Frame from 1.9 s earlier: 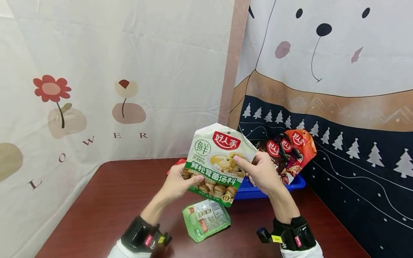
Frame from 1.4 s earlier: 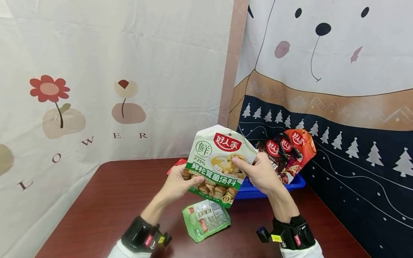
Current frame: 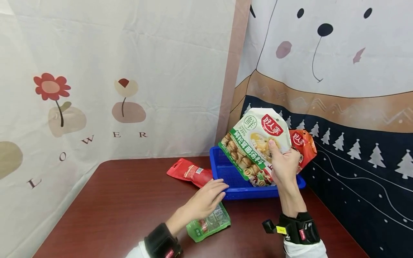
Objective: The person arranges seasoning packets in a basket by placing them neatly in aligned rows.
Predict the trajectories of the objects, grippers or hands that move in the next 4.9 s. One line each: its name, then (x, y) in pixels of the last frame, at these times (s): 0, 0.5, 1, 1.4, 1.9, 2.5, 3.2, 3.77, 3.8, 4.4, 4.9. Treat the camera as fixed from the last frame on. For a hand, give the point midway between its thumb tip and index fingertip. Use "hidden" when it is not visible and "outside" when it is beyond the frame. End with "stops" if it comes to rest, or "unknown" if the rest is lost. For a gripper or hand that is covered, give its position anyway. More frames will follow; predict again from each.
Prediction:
white and green mushroom soup packet: (255, 147) (255, 151) (254, 157) (254, 159) (258, 162) (259, 164) (259, 164) (254, 166) (253, 166) (249, 168) (249, 168)
right hand: (273, 136) (268, 144) (265, 154) (265, 157) (273, 161) (279, 162) (284, 161) (287, 160) (286, 160) (287, 158) (263, 145)

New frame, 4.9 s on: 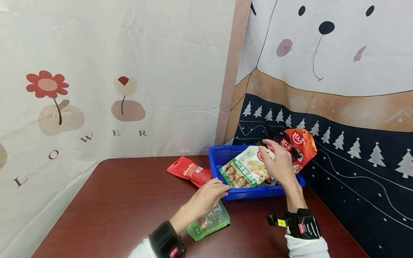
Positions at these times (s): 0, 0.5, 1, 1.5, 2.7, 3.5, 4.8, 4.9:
red seasoning pouch: (192, 171) (192, 171) (192, 171) (192, 171) (192, 176) (181, 176) (183, 168) (184, 168)
left hand: (232, 193) (231, 194) (217, 182) (201, 174) (199, 179) (186, 177) (191, 171) (191, 171)
right hand: (263, 144) (240, 171) (231, 194) (234, 198) (235, 197) (233, 197) (230, 186) (231, 178)

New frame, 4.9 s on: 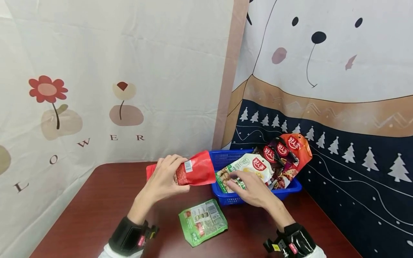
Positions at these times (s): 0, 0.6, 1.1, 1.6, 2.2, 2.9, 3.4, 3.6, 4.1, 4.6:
red seasoning pouch: (182, 171) (186, 174) (188, 176) (194, 163) (197, 147) (185, 151) (180, 149) (180, 150) (194, 159) (212, 176)
left hand: (189, 175) (195, 178) (197, 180) (196, 166) (185, 158) (193, 159) (189, 157) (190, 159) (201, 167) (213, 184)
right hand: (228, 181) (209, 166) (205, 172) (213, 162) (221, 154) (208, 163) (207, 162) (210, 161) (219, 154) (222, 156)

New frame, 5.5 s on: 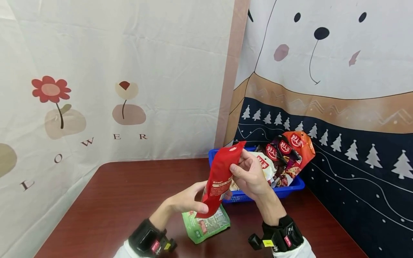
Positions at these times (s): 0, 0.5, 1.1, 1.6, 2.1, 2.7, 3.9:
red seasoning pouch: (219, 178) (217, 176) (208, 154) (216, 156) (220, 160) (227, 158) (253, 144)
left hand: (221, 197) (220, 192) (208, 168) (210, 170) (211, 172) (214, 173) (231, 195)
right hand: (229, 158) (228, 153) (225, 151) (222, 154) (222, 155) (233, 149) (260, 138)

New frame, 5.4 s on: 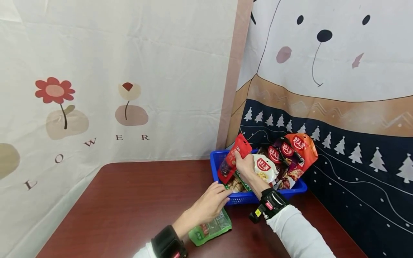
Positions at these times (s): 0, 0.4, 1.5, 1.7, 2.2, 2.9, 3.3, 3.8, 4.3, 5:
red seasoning pouch: (234, 158) (237, 161) (241, 168) (242, 167) (247, 167) stops
left hand: (233, 197) (233, 197) (233, 197) (233, 197) (232, 197) (232, 198) (218, 190) (218, 210) (219, 216) (213, 214)
right hand: (238, 152) (245, 153) (257, 159) (254, 157) (241, 173) (239, 198) stops

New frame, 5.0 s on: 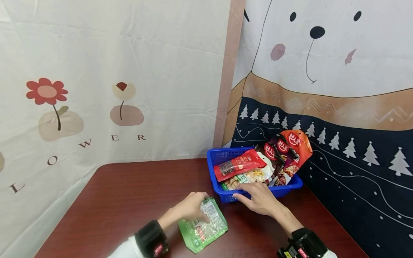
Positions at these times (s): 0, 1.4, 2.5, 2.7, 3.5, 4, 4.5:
small green seasoning packet: (203, 224) (200, 189) (197, 180) (197, 180) (201, 179) (205, 158) (193, 163)
left hand: (210, 212) (198, 173) (192, 168) (193, 168) (196, 169) (180, 155) (188, 157)
right hand: (235, 194) (235, 195) (208, 168) (209, 170) (208, 177) (214, 159) (204, 168)

